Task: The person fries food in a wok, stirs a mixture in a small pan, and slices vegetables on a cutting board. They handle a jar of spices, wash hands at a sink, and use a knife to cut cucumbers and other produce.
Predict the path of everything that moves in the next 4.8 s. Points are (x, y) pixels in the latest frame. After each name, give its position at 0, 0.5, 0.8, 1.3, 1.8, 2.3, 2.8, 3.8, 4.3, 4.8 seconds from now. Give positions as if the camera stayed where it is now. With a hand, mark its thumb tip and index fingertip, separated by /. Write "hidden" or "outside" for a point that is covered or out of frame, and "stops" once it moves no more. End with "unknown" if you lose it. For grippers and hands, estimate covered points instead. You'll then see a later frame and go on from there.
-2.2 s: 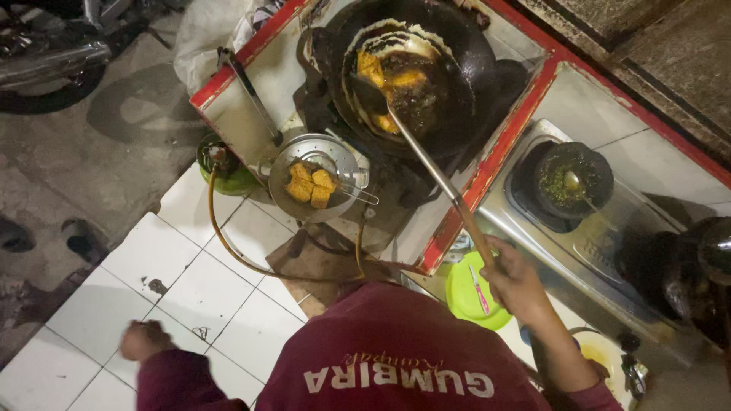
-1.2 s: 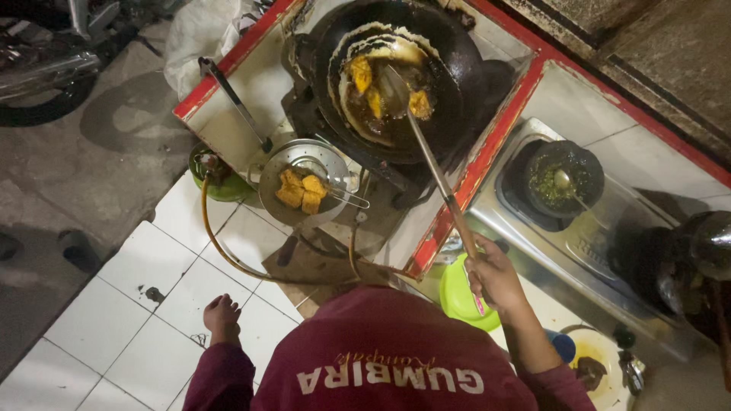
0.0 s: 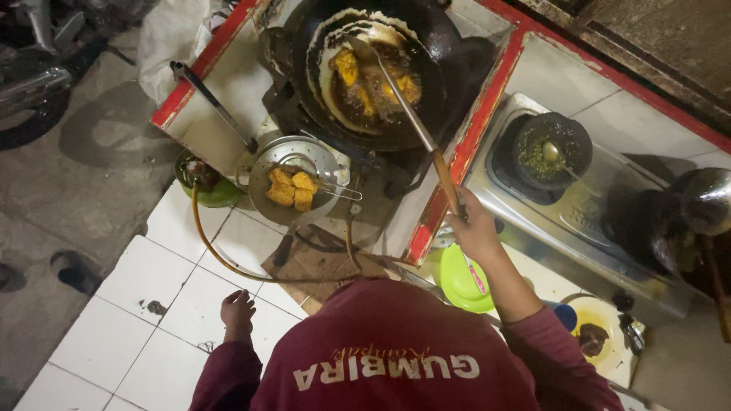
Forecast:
long metal spatula with wooden handle: (418, 128) (414, 128) (399, 128) (433, 131) (379, 130) hidden hidden hidden hidden hidden
golden battered food pieces: (372, 83) (371, 81) (380, 85) (374, 86) (391, 96) stops
left hand: (247, 284)/(243, 285) (254, 281)/(249, 282) (256, 282)/(251, 283) (257, 289)/(255, 289) (267, 300)/(266, 299) (427, 304)/(423, 295) outside outside outside outside
right hand: (445, 217)/(452, 186) (439, 213)/(447, 184) (436, 209)/(440, 177) (452, 221)/(462, 191) (369, 215)/(365, 181) (487, 311)/(502, 296) outside/(669, 407) outside outside outside

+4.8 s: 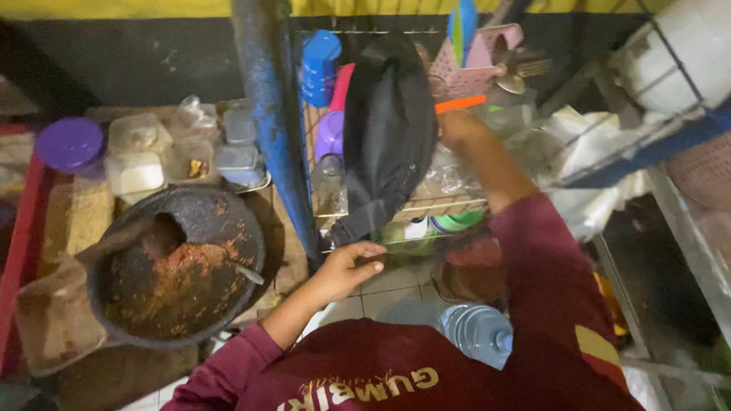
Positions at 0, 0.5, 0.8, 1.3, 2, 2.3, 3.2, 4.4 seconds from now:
small clear plastic bag: hidden hidden (217, 312) outside outside outside outside outside
left hand: (379, 267)/(382, 252) (352, 298)/(340, 244) (220, 328)/(211, 316) outside outside outside outside outside
right hand: (434, 126)/(434, 122) (414, 224)/(412, 221) (226, 308)/(227, 299) outside outside outside outside outside

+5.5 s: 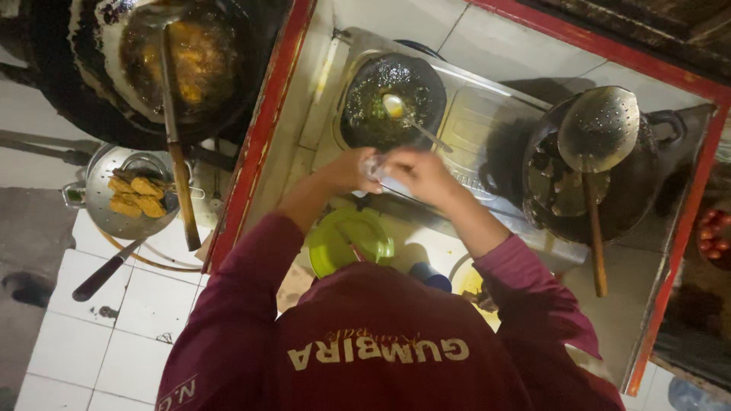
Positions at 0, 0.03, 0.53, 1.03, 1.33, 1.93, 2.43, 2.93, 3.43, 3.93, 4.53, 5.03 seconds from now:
small clear plastic bag: (373, 169) (369, 168) (346, 161) (344, 150) (343, 141) (362, 112) (395, 113) (385, 92) (348, 76) (350, 86) (370, 112) (393, 98)
metal spoon: (416, 124) (416, 124) (415, 157) (441, 111) (438, 100) (421, 124) (422, 110) (407, 91) (414, 123) (418, 107) (426, 117) (409, 90)
left hand: (377, 191)/(376, 166) (375, 190)/(375, 166) (360, 179)/(355, 159) (360, 165)/(354, 150) (360, 158)/(352, 137) (366, 134)/(362, 105) (386, 123)/(392, 101) (399, 99)/(384, 81) (371, 84)/(352, 65) (372, 101)/(357, 79) (369, 133)/(370, 99) (396, 120)/(392, 83)
right hand: (392, 166)/(391, 160) (400, 158)/(401, 152) (429, 159)/(423, 144) (452, 131)/(442, 114) (447, 128)/(440, 110) (445, 138)/(436, 130) (446, 113)/(438, 109) (436, 122)/(426, 94) (429, 136)/(424, 128) (439, 125)/(435, 119) (452, 125)/(447, 120) (423, 115)/(424, 109)

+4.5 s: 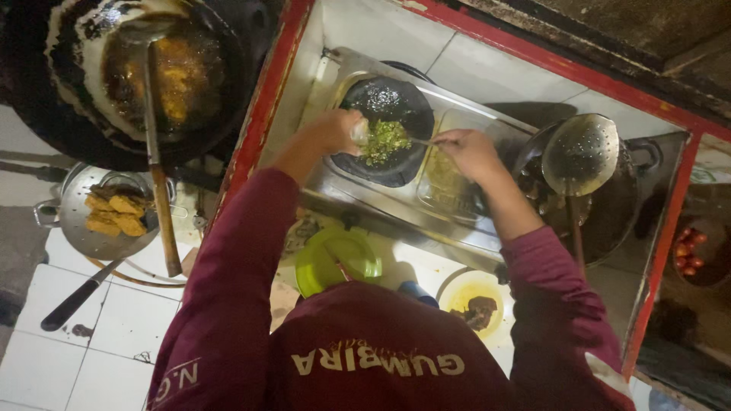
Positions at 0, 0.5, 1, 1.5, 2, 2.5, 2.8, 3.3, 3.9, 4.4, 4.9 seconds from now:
small clear plastic bag: (359, 132) (382, 120) (366, 115) (343, 106) (336, 109) (347, 112) (357, 124) (375, 134) (366, 122) (342, 108) (335, 104)
metal spoon: (415, 140) (397, 118) (428, 121) (379, 155) (407, 116) (386, 160) (407, 149) (403, 130) (414, 120) (401, 104) (396, 122)
left hand: (358, 153)/(359, 119) (384, 142)/(381, 105) (378, 128)/(362, 88) (359, 119)/(339, 81) (354, 124)/(331, 84) (362, 129)/(344, 85) (361, 145)/(360, 98) (368, 156)/(380, 105) (373, 139)/(363, 88) (357, 122)/(337, 70) (354, 120)/(329, 65)
right hand: (439, 147)/(434, 142) (411, 140)/(412, 134) (447, 147)/(440, 133) (402, 167)/(396, 158) (433, 122)/(426, 116) (405, 168)/(399, 163) (433, 156)/(426, 151) (427, 132)/(423, 127) (441, 152)/(430, 134) (418, 128)/(411, 118) (422, 122)/(408, 115)

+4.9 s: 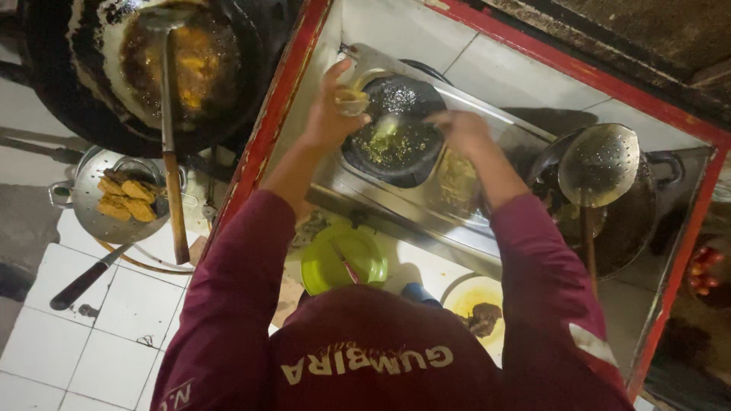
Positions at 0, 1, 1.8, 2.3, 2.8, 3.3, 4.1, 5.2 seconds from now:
small clear plastic bag: (351, 102) (361, 108) (387, 137) (379, 120) (364, 109) (350, 95) (366, 104) (364, 108)
metal spoon: (411, 123) (400, 156) (432, 126) (403, 125) (418, 174) (395, 124) (419, 149) (434, 126)
left hand: (369, 119)/(347, 62) (378, 122)/(357, 68) (382, 156)/(399, 95) (386, 138)/(376, 75) (380, 125)/(356, 65) (367, 111)/(336, 49) (383, 121)/(355, 60) (380, 122)/(352, 65)
right hand: (437, 124)/(424, 116) (423, 177)/(414, 167) (465, 125)/(458, 120) (436, 150)/(420, 127) (426, 202)/(422, 177) (423, 130)/(416, 124) (436, 183)/(432, 171) (447, 153)/(444, 143)

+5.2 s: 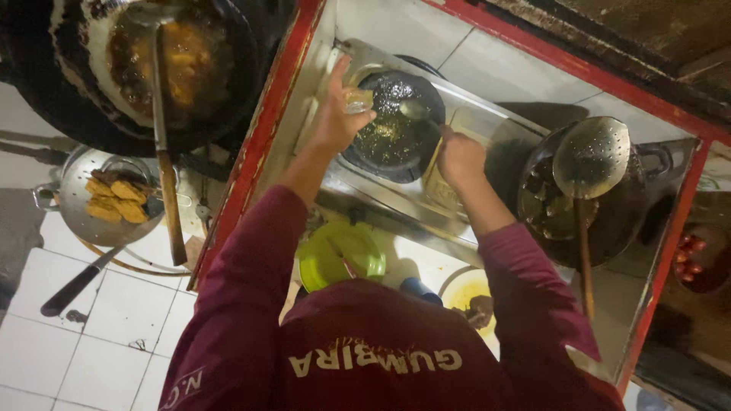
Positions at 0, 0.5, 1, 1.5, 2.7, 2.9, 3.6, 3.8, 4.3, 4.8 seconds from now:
small clear plastic bag: (358, 102) (362, 95) (378, 121) (372, 116) (353, 98) (357, 99) (357, 101) (365, 110) (364, 106) (409, 105)
metal spoon: (427, 120) (385, 156) (433, 123) (400, 115) (406, 119) (422, 117) (399, 155) (420, 119) (397, 103) hidden
left hand: (374, 115)/(345, 57) (377, 110)/(348, 50) (383, 138)/(381, 75) (380, 134)/(368, 68) (366, 114)/(339, 49) (370, 114)/(342, 49) (369, 116)/(345, 53) (374, 127)/(357, 64) (374, 124)/(352, 63) (416, 123)/(418, 42)
right hand: (440, 147)/(437, 137) (404, 177)/(396, 163) (468, 131)/(459, 125) (440, 134)/(425, 116) (431, 128)/(419, 122) (441, 142)/(429, 126) (420, 165)/(409, 159) (452, 137)/(440, 130) (436, 130)/(422, 110) (397, 131)/(408, 99)

